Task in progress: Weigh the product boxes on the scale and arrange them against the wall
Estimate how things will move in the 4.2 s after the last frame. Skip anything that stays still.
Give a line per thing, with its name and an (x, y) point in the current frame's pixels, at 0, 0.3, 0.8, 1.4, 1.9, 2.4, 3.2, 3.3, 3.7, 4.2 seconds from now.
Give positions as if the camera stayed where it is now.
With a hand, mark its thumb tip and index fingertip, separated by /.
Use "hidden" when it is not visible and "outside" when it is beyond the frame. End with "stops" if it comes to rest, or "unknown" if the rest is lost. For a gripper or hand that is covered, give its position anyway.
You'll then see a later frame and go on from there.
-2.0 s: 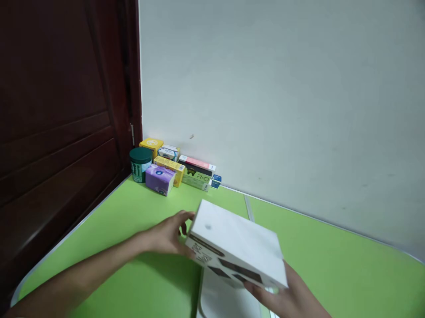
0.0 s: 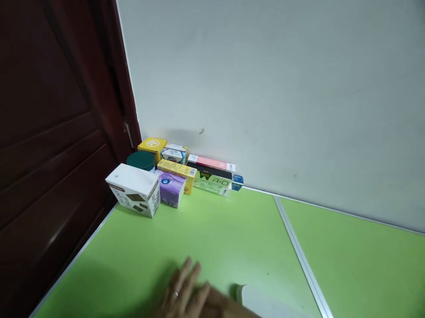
white Super Meal box: (135, 190) (135, 190) (134, 208) outside outside outside outside outside outside outside
left hand: (194, 309)/(199, 265) (133, 208)/(111, 188) (119, 222)/(114, 208) outside/(209, 292) outside/(216, 299) outside outside outside outside outside
right hand: (202, 316)/(189, 258) (173, 268)/(183, 208) (145, 224)/(159, 178) unknown

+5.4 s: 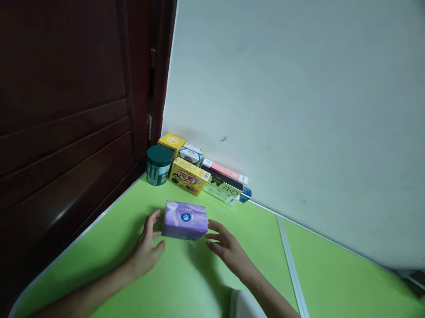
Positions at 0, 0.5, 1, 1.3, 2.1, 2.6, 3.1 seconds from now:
purple tissue pack: (185, 221) (200, 251) outside outside outside outside outside
left hand: (163, 237)/(160, 209) (185, 260)/(181, 222) outside/(259, 301) outside/(223, 270) outside outside outside
right hand: (206, 241)/(204, 220) (220, 274)/(218, 233) outside outside unknown

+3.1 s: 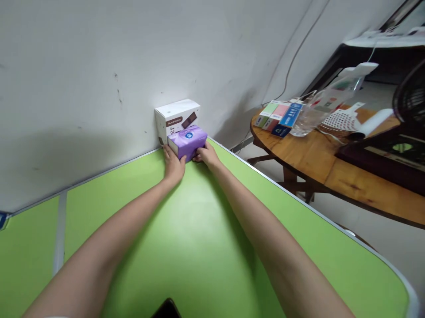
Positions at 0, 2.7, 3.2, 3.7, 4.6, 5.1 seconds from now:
purple tissue pack: (188, 142) (195, 149) hidden hidden hidden (190, 148)
left hand: (183, 156)/(165, 145) (167, 237)/(166, 199) unknown
right hand: (197, 152)/(194, 144) (198, 148)/(200, 153) unknown

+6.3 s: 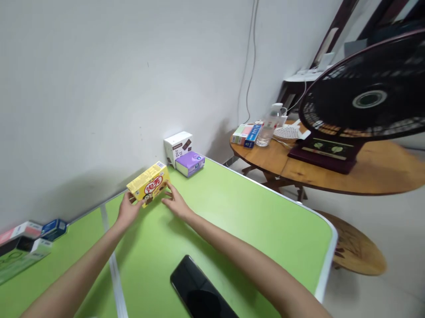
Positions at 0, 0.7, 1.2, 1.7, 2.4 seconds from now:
yellow snack box with red lettering: (149, 184) (158, 164) stops
left hand: (146, 199)/(137, 193) (152, 173)/(148, 172) (156, 174)/(153, 173) (158, 184)/(153, 174) outside/(110, 301)
right hand: (162, 200)/(165, 181) (166, 179)/(165, 171) (191, 172)/(186, 163) (192, 173)/(184, 162) outside

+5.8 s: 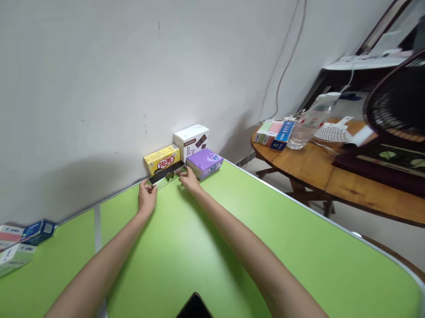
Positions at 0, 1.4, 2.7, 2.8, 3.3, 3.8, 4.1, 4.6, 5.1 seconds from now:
pink toothpaste box: (9, 236) (9, 236) outside outside outside outside (154, 237) (171, 179) (173, 179)
left hand: (156, 187)/(150, 180) outside outside outside outside outside (124, 266)/(125, 248) (157, 192)/(148, 182) (158, 192)/(156, 185)
right hand: (179, 179)/(182, 165) outside outside outside outside outside (183, 236)/(180, 220) (183, 185)/(190, 168) (184, 186)/(188, 169)

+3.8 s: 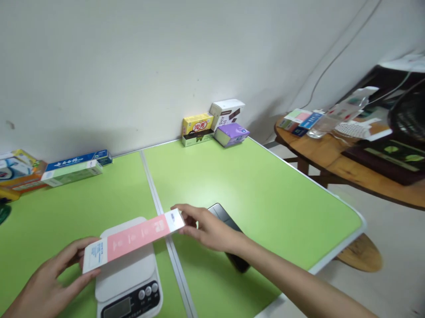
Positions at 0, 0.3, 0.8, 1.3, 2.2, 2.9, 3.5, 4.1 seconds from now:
pink toothpaste box: (134, 239) (197, 169) (203, 140) stops
light green toothpaste box: (72, 173) (72, 173) (72, 173) (72, 173) (72, 173) (83, 176) (96, 195) (125, 253)
left hand: (98, 261)/(97, 243) (182, 175)/(178, 170) (192, 146)/(185, 138) (192, 147)/(190, 142) (128, 233)/(137, 217) (67, 193)/(51, 186) (74, 232)/(62, 210) (86, 315)/(70, 276)
right hand: (181, 229)/(170, 214) (219, 169)/(215, 162) (214, 145)/(220, 134) (213, 147)/(217, 135) (114, 253)/(104, 241) (91, 177)/(95, 168) (107, 195)/(114, 184) (161, 257)/(162, 227)

